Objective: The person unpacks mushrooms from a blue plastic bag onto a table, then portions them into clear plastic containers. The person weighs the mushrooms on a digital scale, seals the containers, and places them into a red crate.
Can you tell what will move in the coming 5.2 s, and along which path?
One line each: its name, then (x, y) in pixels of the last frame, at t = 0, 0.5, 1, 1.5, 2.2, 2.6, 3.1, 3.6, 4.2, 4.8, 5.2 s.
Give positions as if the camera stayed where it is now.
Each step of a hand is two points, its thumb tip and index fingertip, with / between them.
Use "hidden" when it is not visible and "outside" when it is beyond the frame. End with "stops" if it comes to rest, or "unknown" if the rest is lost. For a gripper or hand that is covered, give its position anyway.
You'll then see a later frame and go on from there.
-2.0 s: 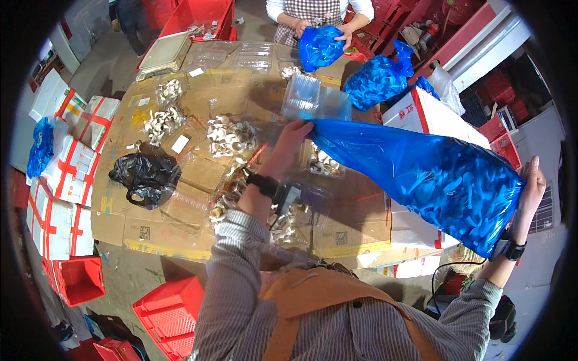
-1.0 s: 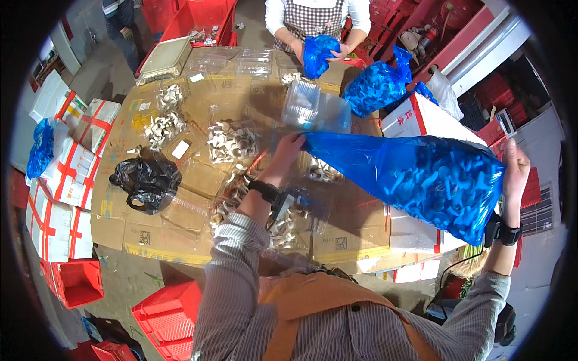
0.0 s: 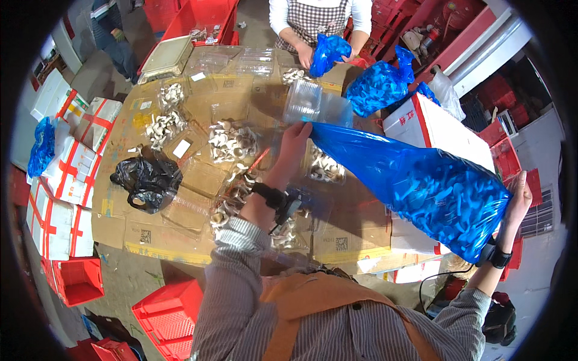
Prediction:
large blue plastic bag of mushrooms: (424, 188) (401, 207) (391, 178) (422, 166) (421, 176) stops
handful of loose mushrooms: (238, 182) (238, 182) (238, 182) (238, 182) (238, 182) (238, 182) (238, 182) (238, 182) (238, 182) (249, 190) (245, 192)
left hand: (309, 123)/(313, 128) (357, 116)/(347, 129) (486, 131)/(479, 141) (481, 206)/(477, 205) (396, 172)/(397, 149) (252, 233)/(247, 225) (263, 249)/(255, 238) (252, 232)/(246, 214) (245, 251)/(236, 233) (245, 199)/(243, 184) (240, 203)/(246, 188)
right hand: (524, 173)/(516, 193) (486, 227)/(475, 241) (413, 246)/(403, 246) (386, 222)/(377, 212) (379, 235)/(375, 232) (360, 237)/(355, 237) (312, 231)/(313, 238) (316, 226)/(318, 235) (296, 201)/(296, 197) (266, 203)/(248, 185) (250, 205)/(244, 193)

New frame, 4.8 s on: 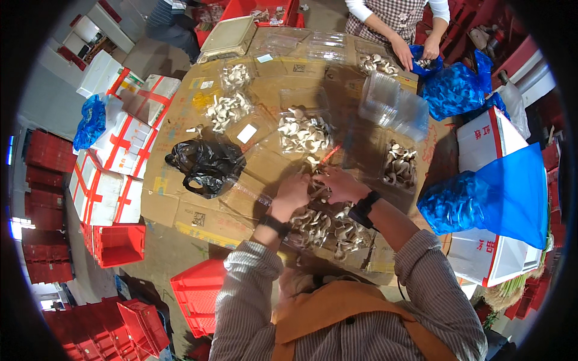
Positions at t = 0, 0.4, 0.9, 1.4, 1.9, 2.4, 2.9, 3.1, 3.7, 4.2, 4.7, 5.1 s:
handful of loose mushrooms: (316, 185) (314, 189) (300, 215) (306, 218) stops
left hand: (310, 192)/(310, 176) (305, 197)/(313, 181) (281, 233)/(285, 214) (307, 185)/(309, 171) (317, 175)/(317, 156) (320, 174)/(316, 170) (341, 242)/(337, 223) (333, 250)/(323, 229) (342, 268)/(349, 250) (340, 245)/(345, 226) (347, 229)/(348, 224) (330, 258)/(336, 245)
right hand: (331, 200)/(316, 178) (315, 201)/(311, 188) (324, 224)/(316, 207) (337, 200)/(327, 186) (333, 203)/(326, 193) (356, 220)/(352, 210) (359, 215)/(361, 199) (345, 218)/(350, 204) (355, 256)/(356, 245) (356, 228)/(359, 216) (358, 228)/(360, 217) (381, 243)/(386, 234)

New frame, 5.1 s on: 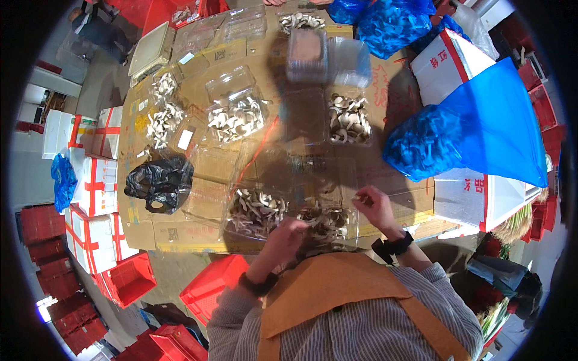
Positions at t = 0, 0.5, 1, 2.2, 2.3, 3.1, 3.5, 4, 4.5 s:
clear plastic clamshell container: (327, 204) (337, 193) (368, 155) (352, 95) (352, 95) (379, 90) (416, 89) (378, 143) (365, 180)
left hand: (301, 237)/(303, 222) (305, 235)/(299, 208) (327, 184)/(336, 167) (355, 149)/(332, 107) (355, 149)/(332, 106) (354, 133)/(334, 99) (351, 135)/(334, 96) (263, 172)/(232, 153) (235, 233)/(225, 233)
right hand: (350, 208)/(355, 196) (362, 210)/(357, 205) (394, 169)/(385, 168) (386, 91)/(387, 87) (386, 91)/(387, 87) (410, 89)/(408, 86) (456, 102)/(446, 96) (411, 141)/(399, 144) (384, 175)/(377, 179)

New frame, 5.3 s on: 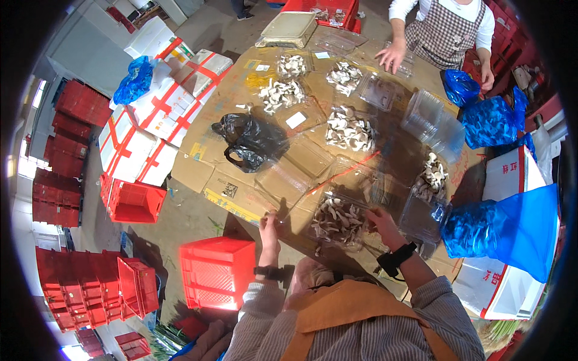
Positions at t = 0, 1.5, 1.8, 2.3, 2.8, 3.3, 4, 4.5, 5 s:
clear plastic clamshell container: (418, 226) (413, 235) (411, 239) (403, 242) (416, 192) (372, 98) (353, 97) (408, 178) (402, 209)
empty clear plastic clamshell container: (294, 173) (362, 221) (319, 161) (261, 215) (226, 215) (255, 161) (244, 146) (259, 151) (345, 182)
left hand: (273, 212)/(276, 217) (302, 243)/(304, 250) (281, 215)/(288, 212) (260, 264)/(261, 256) (230, 268)/(233, 258) (221, 195)/(228, 189) (218, 173)/(229, 170) (225, 183)/(233, 176) (308, 201)/(314, 204)
right hand: (368, 212)/(367, 214) (421, 238)/(423, 233) (422, 252)/(431, 246) (425, 234)/(423, 229) (448, 198)/(445, 197) (390, 111)/(395, 112) (376, 99)/(379, 97) (437, 206)/(436, 213) (420, 255)/(422, 253)

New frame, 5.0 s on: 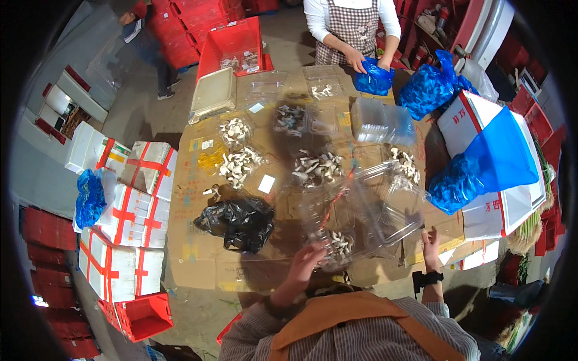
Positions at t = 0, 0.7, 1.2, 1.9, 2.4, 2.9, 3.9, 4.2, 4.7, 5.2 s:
clear plastic clamshell container: (390, 206) (398, 221) (388, 216) stops
empty clear plastic clamshell container: (341, 218) (395, 226) (386, 222) stops
labelled clear container full of mushrooms: (247, 171) (247, 171) (247, 171) (247, 171) (247, 171) (247, 171) (259, 174) (249, 181) (227, 118) (217, 87)
left hand: (321, 250)/(326, 250) (351, 267)/(352, 262) (238, 279)/(245, 277) (155, 264)/(160, 261) (136, 268)/(140, 266) (118, 263)/(117, 261) (137, 147)/(140, 149) (161, 123)/(163, 126) (195, 73)/(196, 75) (208, 84)/(212, 84)
right hand: (426, 231)/(426, 228) (422, 227)/(420, 222) (412, 205)/(418, 194) (266, 237)/(268, 231) (225, 226)/(226, 224) (153, 228)/(152, 227) (254, 194)/(250, 196) (245, 207)/(242, 209) (214, 148)/(221, 150) (218, 100)/(222, 105)

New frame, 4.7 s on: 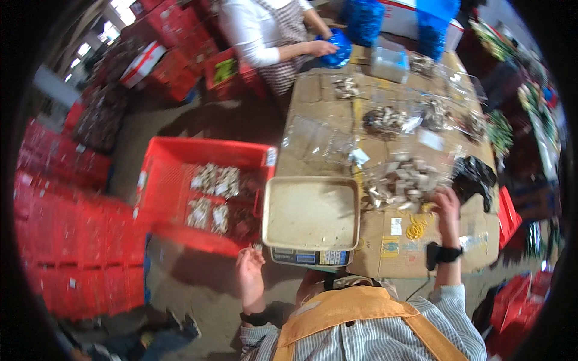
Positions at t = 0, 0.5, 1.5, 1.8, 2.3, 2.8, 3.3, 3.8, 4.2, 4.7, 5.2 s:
labelled clear container full of mushrooms: (414, 171) (307, 209) (306, 211) (306, 211) (308, 210) (306, 211) (301, 208) (303, 220) (301, 219) (301, 214) (302, 206)
labelled clear container with fewer mushrooms: (377, 182) (377, 182) (435, 202) (429, 197) stops
yellow rubber band: hidden hidden hidden hidden hidden hidden hidden hidden hidden (395, 233) (329, 223)
left hand: (246, 252)/(251, 251) (273, 234)/(274, 228) (261, 223)/(262, 222) (258, 229)/(259, 224) (321, 242)/(311, 209) (317, 239)/(312, 210) (275, 210)/(259, 192) (278, 255)/(278, 244) (278, 247)/(278, 248) (274, 231)/(281, 232) (322, 227)/(328, 214)
right hand: (439, 195)/(435, 189) (334, 209)/(336, 207) (461, 212)/(461, 208) (452, 205)/(460, 194) (367, 203)/(365, 192) (331, 213)/(326, 206) (323, 166)/(322, 158) (340, 234)/(339, 213) (332, 230)/(331, 210) (401, 220)/(402, 218) (328, 239)/(328, 231)

